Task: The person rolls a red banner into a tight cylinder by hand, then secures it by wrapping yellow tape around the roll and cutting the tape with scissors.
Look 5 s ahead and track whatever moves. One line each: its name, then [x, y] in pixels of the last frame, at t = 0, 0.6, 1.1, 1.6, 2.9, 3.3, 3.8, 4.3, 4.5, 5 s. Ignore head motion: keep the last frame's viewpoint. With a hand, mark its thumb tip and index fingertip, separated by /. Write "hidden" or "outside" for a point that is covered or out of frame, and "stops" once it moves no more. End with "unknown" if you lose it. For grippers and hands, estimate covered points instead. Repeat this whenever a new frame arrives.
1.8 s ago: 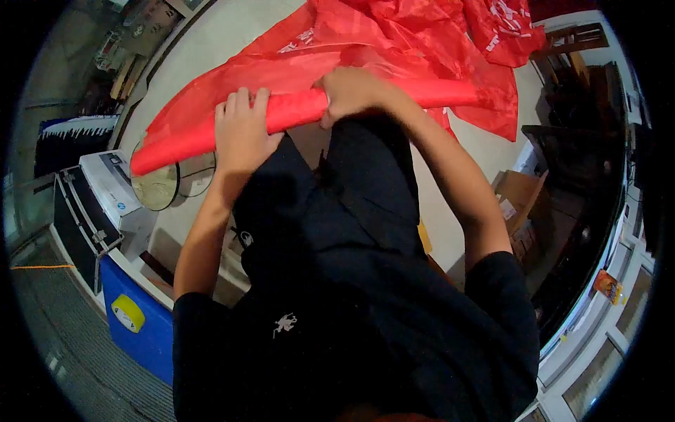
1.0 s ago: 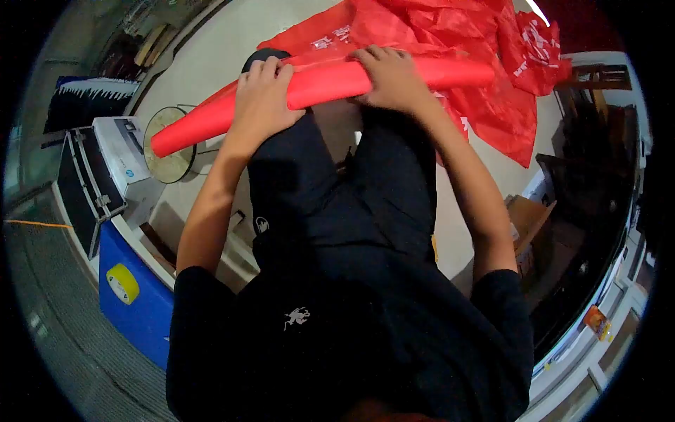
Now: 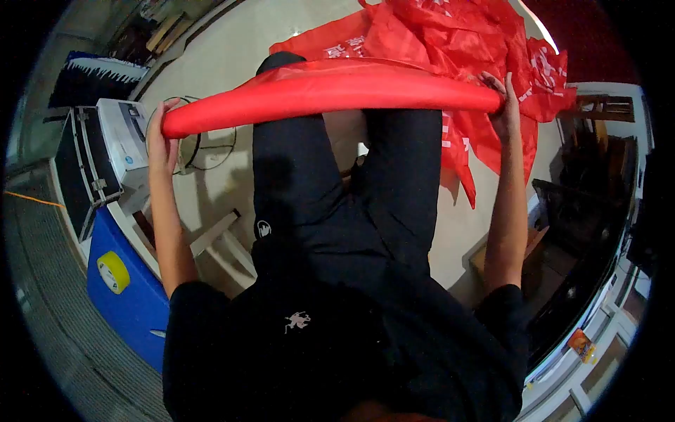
rolled red banner: [335, 88] [315, 102] [308, 86] [294, 119] [306, 121] [345, 46] [355, 125] [358, 105] [359, 106] [365, 107]
left hand: [161, 105]/[176, 98] [161, 122]/[164, 110] [131, 130]/[123, 96] [134, 146]/[123, 94] [195, 110]/[183, 70] [300, 69]/[299, 48] [312, 139]/[327, 102] [331, 115]/[323, 70] [307, 87]/[298, 57] [264, 78]/[263, 73]
right hand: [510, 74]/[482, 72] [476, 100]/[468, 89] [559, 139]/[563, 73] [511, 167]/[510, 118] [359, 144]/[349, 104] [398, 50]/[377, 24] [388, 140]/[384, 106] [382, 130]/[391, 79] [422, 89]/[435, 72] [478, 105]/[474, 99]

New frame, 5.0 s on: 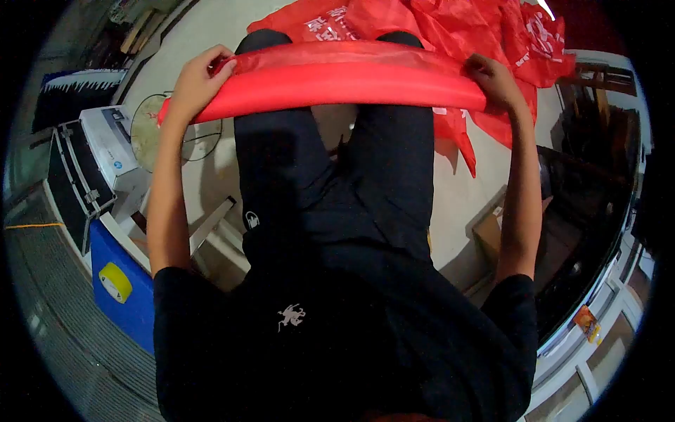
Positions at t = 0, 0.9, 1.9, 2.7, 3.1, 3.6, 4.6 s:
rolled red banner: [343, 81] [339, 77] [340, 81] [329, 92] [342, 97] [330, 90] [335, 99]
left hand: [230, 64]/[228, 59] [188, 72]/[185, 69] [209, 101]/[220, 63] [236, 107]/[244, 70] [235, 140]/[251, 127] [230, 91]/[243, 69] [215, 96]/[219, 81]
right hand: [470, 72]/[466, 65] [504, 81]/[502, 74] [481, 117]/[496, 88] [414, 126]/[401, 82] [437, 94]/[428, 73] [441, 119]/[423, 95] [459, 142]/[443, 113]

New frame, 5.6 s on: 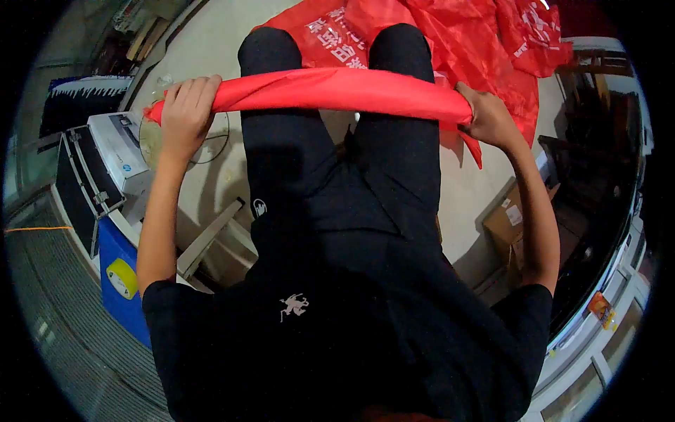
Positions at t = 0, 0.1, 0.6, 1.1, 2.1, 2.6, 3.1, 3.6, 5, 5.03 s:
rolled red banner: [340, 90] [343, 89] [356, 89] [351, 93] [357, 115] [345, 144] [314, 125] [308, 108] [297, 88] [296, 89]
scrap of translucent tape: hidden hidden hidden hidden hidden hidden hidden [174, 158] [170, 123] [167, 123]
left hand: [214, 103]/[218, 78] [219, 107]/[222, 83] [233, 130]/[237, 105] [229, 122]/[229, 105] [228, 177]/[250, 145] [232, 170]/[250, 170] [207, 168]/[220, 170] [186, 163]/[196, 151] [166, 116]/[172, 115] [163, 118]/[169, 115]
right hand: [460, 122]/[460, 99] [465, 108]/[466, 88] [484, 90]/[481, 70] [477, 111]/[472, 81] [504, 91]/[498, 70] [509, 98]/[506, 78] [483, 124]/[477, 97] [481, 126]/[474, 98] [459, 120]/[452, 89] [457, 119]/[451, 87]

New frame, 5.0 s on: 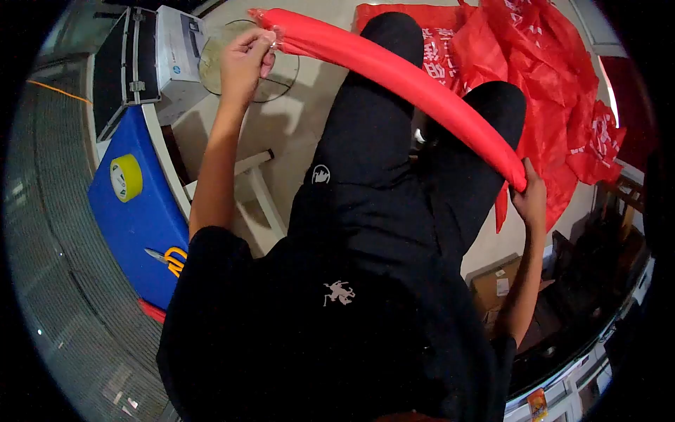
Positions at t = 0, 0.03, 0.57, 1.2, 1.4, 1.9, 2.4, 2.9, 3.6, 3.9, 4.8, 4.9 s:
rolled red banner: [413, 84] [413, 85] [422, 83] [423, 80] [423, 75] [431, 78] [483, 76] [466, 75] [477, 118] [497, 130] [479, 129] [475, 123]
scrap of translucent tape: [273, 43] [270, 42] [264, 22] outside outside outside [224, 23] [280, 19] hidden hidden hidden hidden
left hand: [273, 35]/[280, 37] [269, 35]/[276, 36] [308, 23]/[298, 40] [284, 8]/[284, 23] outside/[275, 14] outside/[250, 4] [216, 8]/[223, 6] [263, 11]/[259, 9] [448, 100]/[467, 84] [432, 121]/[435, 114] [392, 106]/[400, 97] [407, 83]/[420, 68]
right hand: [516, 185]/[524, 157] [515, 184]/[523, 155] [520, 188]/[528, 159] [511, 185]/[519, 159] [509, 184]/[518, 157] [509, 191]/[520, 164] [509, 212]/[514, 191] [509, 202]/[519, 184] [505, 193]/[501, 178] [527, 152]/[537, 140] [528, 176]/[539, 155] [529, 181]/[537, 163]

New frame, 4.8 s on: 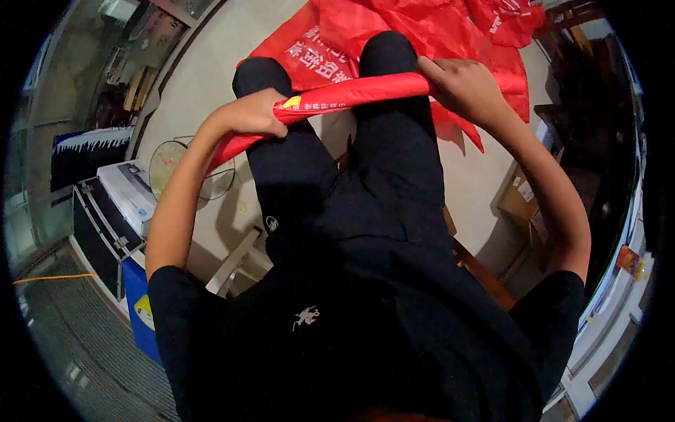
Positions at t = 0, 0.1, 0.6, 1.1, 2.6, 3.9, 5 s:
rolled red banner: [353, 94] [350, 91] [330, 111] [320, 109] [320, 121] [310, 105] [296, 110]
left hand: [278, 138]/[281, 125] [279, 110]/[278, 91] [251, 123]/[250, 111] [232, 120]/[236, 100] [227, 136]/[225, 131] [205, 129]/[199, 124] [173, 102]/[162, 102]
right hand: [434, 88]/[422, 63] [441, 90]/[431, 71] [435, 130]/[423, 113] [450, 130]/[443, 122] [460, 138]/[448, 131] [443, 114]/[434, 94] [435, 164]/[444, 159]

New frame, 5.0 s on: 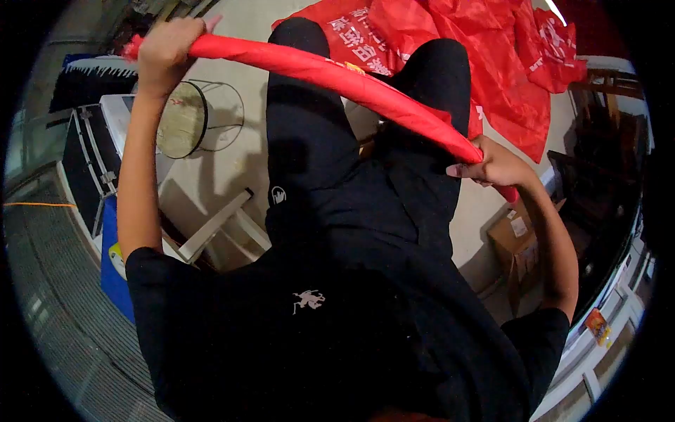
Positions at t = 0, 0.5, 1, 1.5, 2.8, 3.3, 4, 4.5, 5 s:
rolled red banner: [348, 83] [435, 77] [409, 87] [365, 124] [387, 85] [386, 122] [383, 122] [370, 119] [402, 104]
left hand: [210, 35]/[199, 32] [302, 124]/[298, 116] [247, 123]/[250, 104] [230, 41]/[222, 37] [227, 101]/[231, 82] [211, 125]/[217, 107] [200, 128]/[202, 111] [269, 55]/[265, 52] [312, 118]/[301, 109]

